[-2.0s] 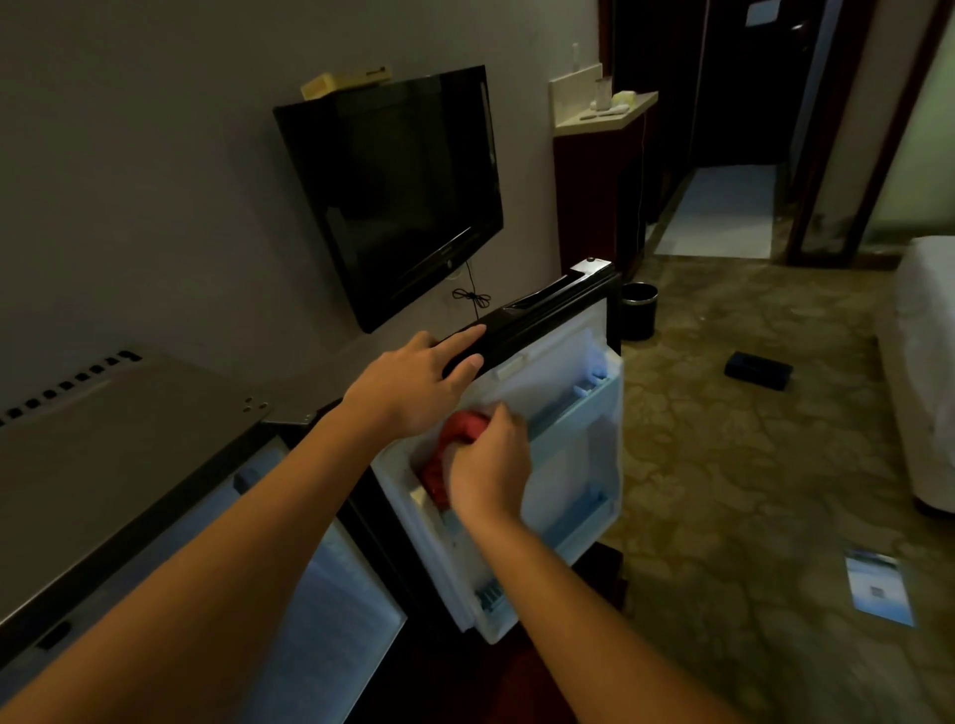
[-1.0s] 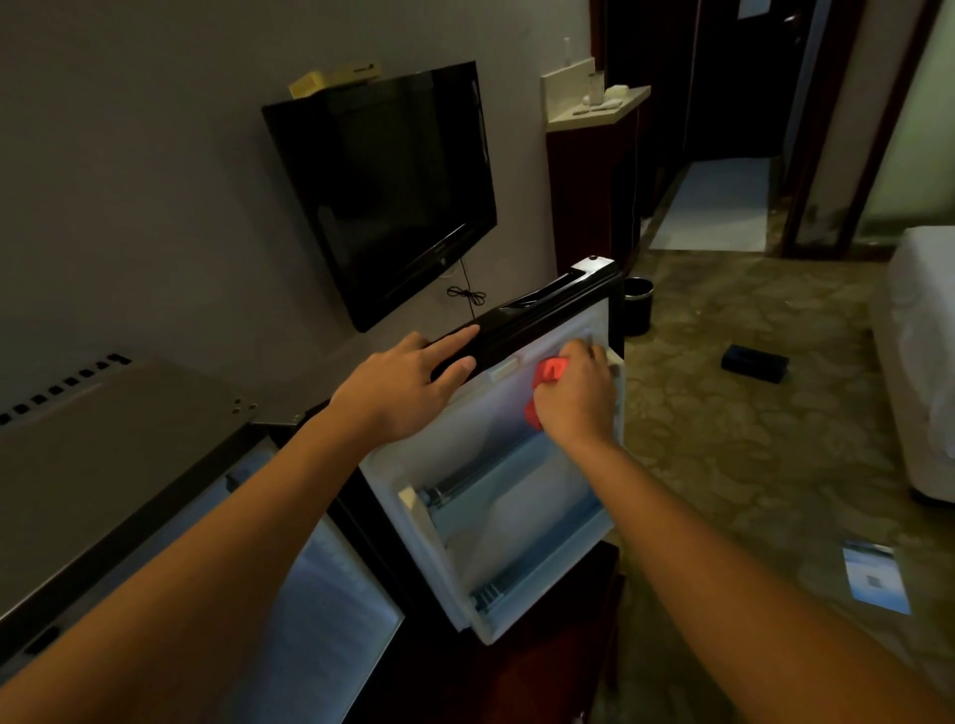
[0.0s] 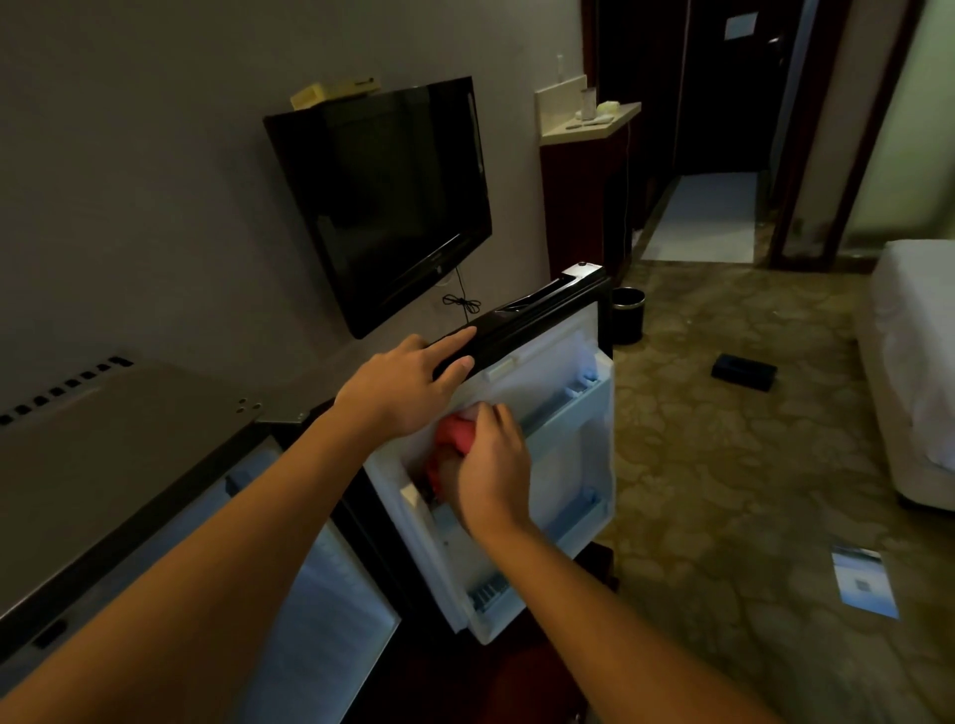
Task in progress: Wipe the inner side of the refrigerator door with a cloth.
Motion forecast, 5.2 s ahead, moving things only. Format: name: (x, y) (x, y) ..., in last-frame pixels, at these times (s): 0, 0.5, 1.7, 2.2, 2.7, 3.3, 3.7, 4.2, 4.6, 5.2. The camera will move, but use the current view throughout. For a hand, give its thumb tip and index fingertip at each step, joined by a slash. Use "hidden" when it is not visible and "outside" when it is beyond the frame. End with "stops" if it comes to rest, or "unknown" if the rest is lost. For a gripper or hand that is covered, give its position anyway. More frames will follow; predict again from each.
red cloth: (451, 446) (527, 390) (548, 405) (511, 433) (571, 381) (500, 445) (516, 444) (580, 394) (487, 456) (511, 466)
right hand: (446, 445)/(461, 415) (531, 369)/(538, 363) (540, 396)/(549, 392) (490, 443)/(510, 424) (560, 384)/(572, 372) (488, 455)/(496, 442) (511, 447)/(511, 439) (573, 396)/(577, 384) (471, 480)/(488, 452) (509, 469)/(514, 450)

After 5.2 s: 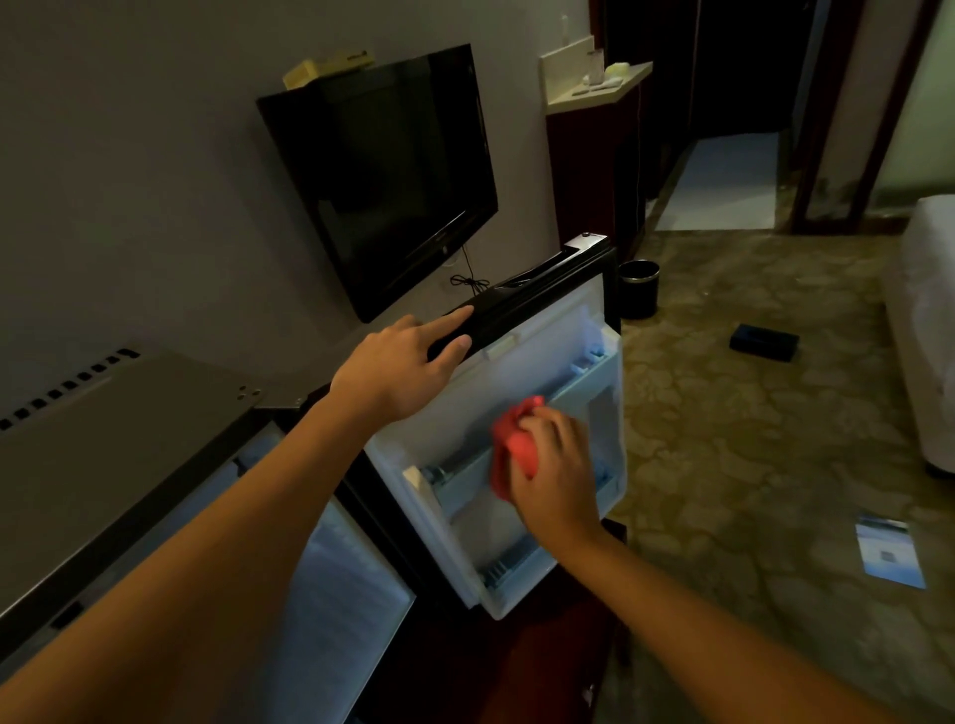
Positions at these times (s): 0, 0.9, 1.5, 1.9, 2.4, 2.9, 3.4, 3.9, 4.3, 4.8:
red cloth: (513, 445) (469, 475) (543, 409) (569, 389) (554, 400) (530, 393) (502, 412) (514, 383) (479, 446) (508, 397)
left hand: (464, 333)/(469, 298) (460, 327)/(461, 293) (462, 330)/(462, 293) (457, 328)/(454, 293) (506, 425)/(520, 393) (500, 409)/(508, 396) (496, 401)/(496, 391) (488, 407)/(496, 388) (501, 405)/(495, 390) (483, 412)/(498, 389)
right hand: (511, 447)/(517, 428) (460, 477)/(470, 461) (543, 408)/(550, 387) (586, 364)/(585, 355) (555, 388)/(557, 378) (522, 386)/(521, 377) (484, 422)/(505, 394) (503, 383)/(514, 365) (460, 458)/(477, 425) (496, 397)/(504, 373)

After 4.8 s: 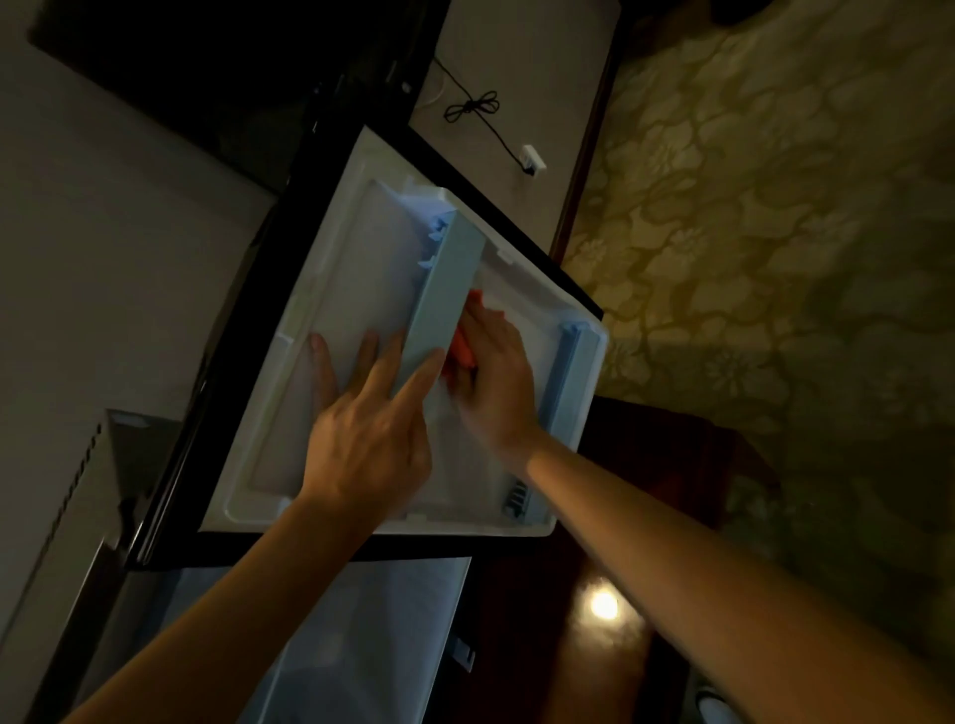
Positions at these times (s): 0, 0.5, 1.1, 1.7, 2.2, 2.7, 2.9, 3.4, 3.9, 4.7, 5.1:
red cloth: (464, 340) (457, 361) (446, 429) (478, 340) (452, 450) (488, 323) (470, 386) (463, 420) (494, 342) (481, 384) (503, 349)
right hand: (444, 350)/(449, 305) (442, 354)/(440, 323) (421, 449)/(422, 411) (461, 347)/(475, 305) (431, 468)/(431, 422) (486, 333)/(491, 291) (464, 397)/(474, 352) (464, 448)/(463, 386) (492, 351)/(500, 305) (482, 402)/(485, 349) (500, 367)/(509, 314)

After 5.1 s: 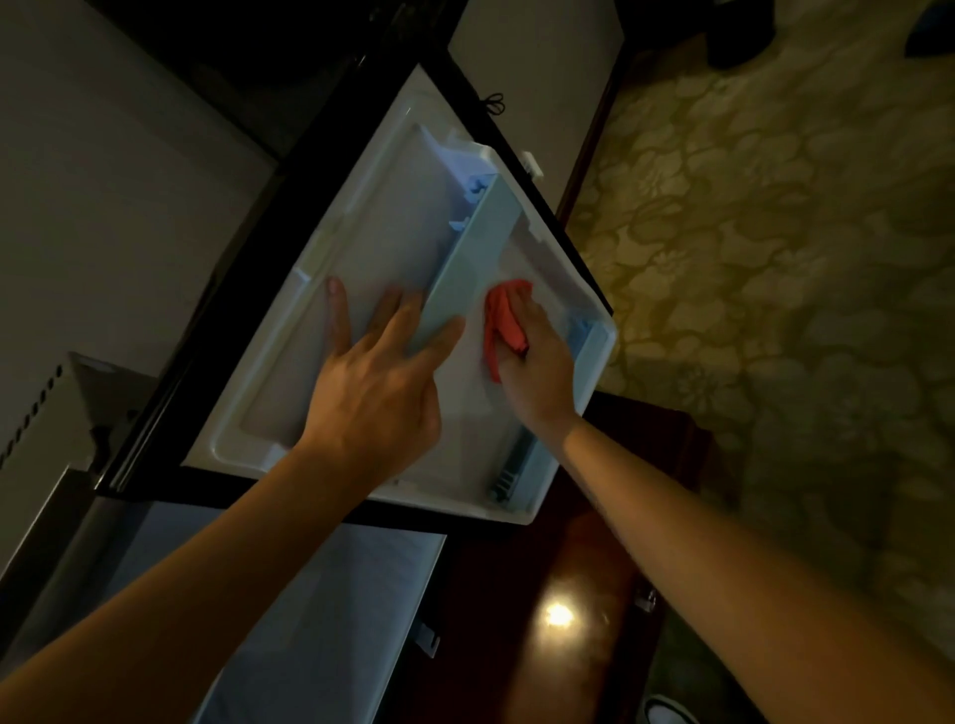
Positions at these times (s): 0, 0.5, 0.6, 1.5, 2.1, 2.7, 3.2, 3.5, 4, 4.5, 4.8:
red cloth: (504, 322) (452, 438) (459, 420) (462, 444) (532, 323) (480, 445) (538, 329) (541, 337) (502, 428) (569, 320) (539, 364)
right hand: (500, 339)/(514, 289) (445, 474)/(459, 405) (457, 451)/(468, 389) (464, 477)/(473, 407) (527, 336)/(528, 291) (474, 471)/(500, 420) (534, 337)/(531, 330) (538, 346)/(539, 331) (502, 445)/(516, 406) (573, 318)/(573, 313) (540, 356)/(543, 360)

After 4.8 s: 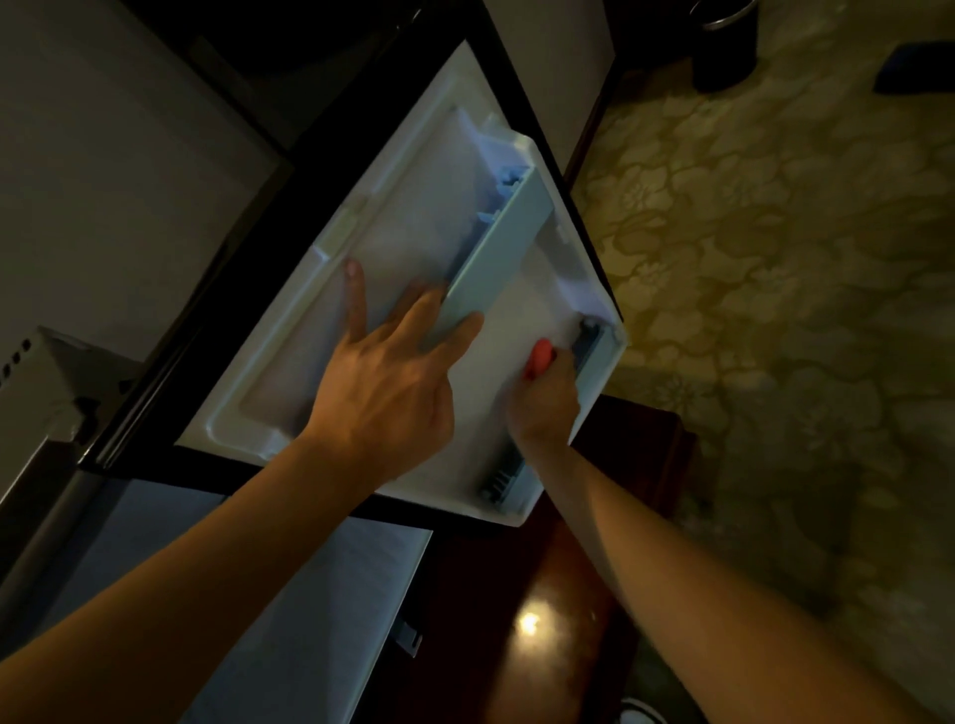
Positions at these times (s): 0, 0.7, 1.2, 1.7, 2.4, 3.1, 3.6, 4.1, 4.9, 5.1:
red cloth: (539, 358) (552, 373) (588, 343) (537, 420) (573, 333) (518, 479) (596, 345) (558, 423) (498, 546) (416, 671)
left hand: (431, 363)/(457, 313) (429, 359)/(457, 312) (435, 358)/(457, 313) (425, 357)/(448, 308) (425, 355)/(446, 307) (427, 364)/(450, 314) (434, 367)/(454, 315) (431, 359)/(448, 308) (412, 587)/(434, 526) outside/(361, 679)
right hand: (540, 350)/(542, 356) (556, 367)/(555, 353) (576, 348)/(587, 329) (529, 435)/(535, 410) (559, 346)/(572, 320) (505, 498)/(517, 463) (577, 341)/(583, 338) (542, 427)/(551, 420) (482, 518)/(477, 510) (420, 660)/(401, 632)

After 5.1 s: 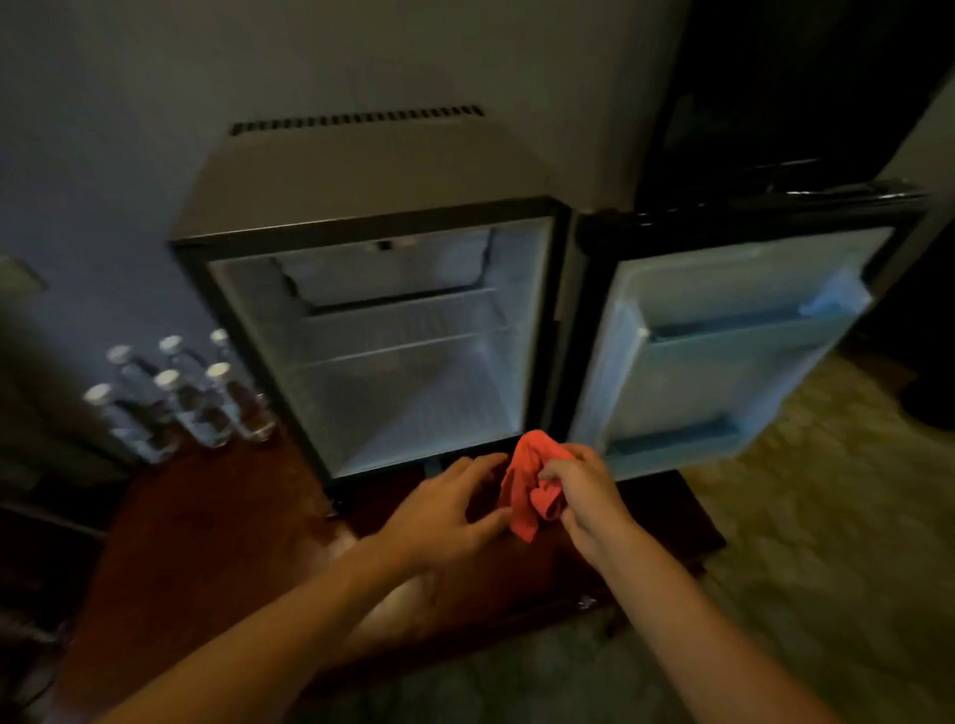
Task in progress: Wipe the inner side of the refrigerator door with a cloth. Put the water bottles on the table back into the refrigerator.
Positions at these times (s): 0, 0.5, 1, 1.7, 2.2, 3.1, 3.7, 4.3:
red cloth: (533, 481) (234, 587) (49, 672) (147, 537) (174, 576) (179, 567) (167, 574) (178, 579)
left hand: (514, 512)/(509, 453) (195, 641)/(201, 621) (63, 663)/(94, 584) (141, 499)/(139, 497) (159, 555)/(147, 565) (173, 578)/(173, 595) (150, 605)/(155, 592) (166, 555)/(157, 537)
right hand: (541, 479)/(545, 457) (258, 539)/(254, 530) (16, 626)/(53, 585) (153, 461)/(153, 464) (173, 556)/(170, 537) (193, 563)/(211, 550) (188, 595)/(182, 581) (185, 625)/(172, 607)

